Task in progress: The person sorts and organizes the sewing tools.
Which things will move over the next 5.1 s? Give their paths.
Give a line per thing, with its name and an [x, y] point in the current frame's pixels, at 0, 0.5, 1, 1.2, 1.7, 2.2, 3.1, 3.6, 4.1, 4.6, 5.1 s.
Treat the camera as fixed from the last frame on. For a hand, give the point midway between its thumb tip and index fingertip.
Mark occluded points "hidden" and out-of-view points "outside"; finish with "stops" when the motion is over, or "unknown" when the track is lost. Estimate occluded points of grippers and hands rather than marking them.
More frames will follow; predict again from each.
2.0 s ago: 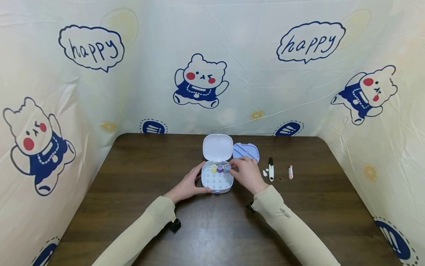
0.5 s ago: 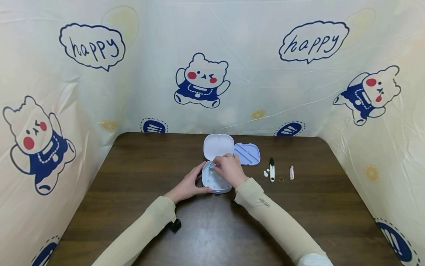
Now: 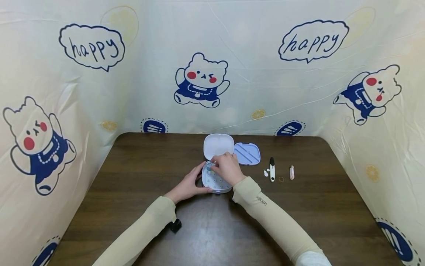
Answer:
right hand: [204, 166] [204, 166] [203, 167] [203, 167] [203, 167] [204, 167] [217, 170] [230, 166] [243, 160] [245, 157] [245, 157]

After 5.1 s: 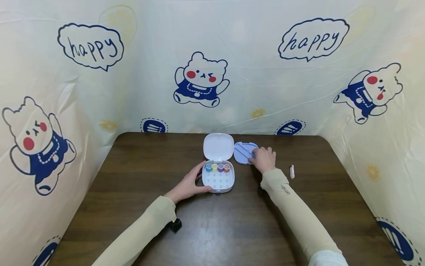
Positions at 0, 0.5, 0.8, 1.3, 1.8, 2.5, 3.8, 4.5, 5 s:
light blue divider tray: [246, 153] [246, 154] [247, 156] [247, 158] [249, 162] [250, 165] [234, 171] [223, 172] [218, 174]
right hand: [245, 156] [245, 157] [245, 159] [246, 162] [248, 165] [250, 169] [234, 175] [223, 176] [218, 177]

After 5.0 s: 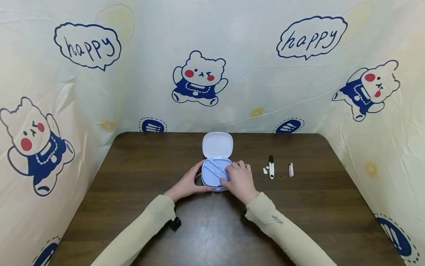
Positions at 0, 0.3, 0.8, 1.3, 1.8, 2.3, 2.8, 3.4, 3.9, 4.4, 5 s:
right hand: [218, 176] [217, 177] [217, 178] [217, 178] [217, 178] [220, 177] [230, 174] [244, 174] [256, 173] [271, 172] [277, 175]

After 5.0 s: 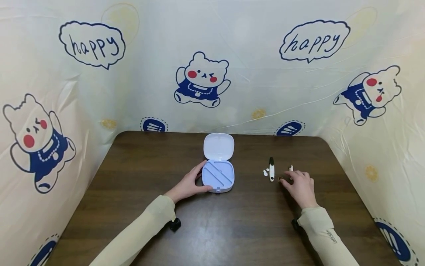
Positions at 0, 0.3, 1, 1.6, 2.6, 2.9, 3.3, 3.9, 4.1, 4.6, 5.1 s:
metal thimble ring: [281, 179] [281, 179] [281, 179] [279, 179] [269, 180] [263, 180] [256, 180] [247, 180] [244, 180] [238, 179] [233, 178]
right hand: [277, 177] [277, 179] [275, 180] [273, 181] [262, 182] [258, 182] [250, 182] [240, 182] [237, 181] [231, 180] [225, 180]

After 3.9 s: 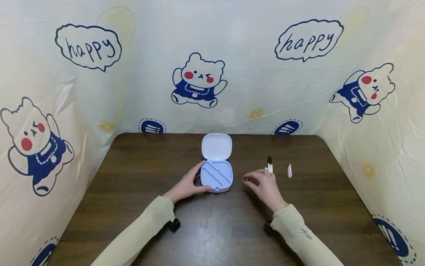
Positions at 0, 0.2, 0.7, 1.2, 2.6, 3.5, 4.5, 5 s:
metal thimble ring: [245, 180] [242, 179] [235, 178] [231, 178] [216, 179] [213, 180] stops
right hand: [238, 181] [235, 180] [229, 180] [223, 180] [209, 181] [207, 182] [219, 176] [231, 174]

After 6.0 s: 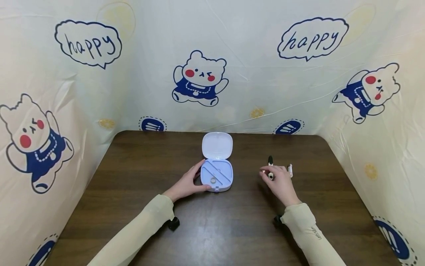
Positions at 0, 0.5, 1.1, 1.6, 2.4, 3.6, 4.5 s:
right hand: [255, 172] [267, 171] [279, 170] [285, 173] [286, 176] stops

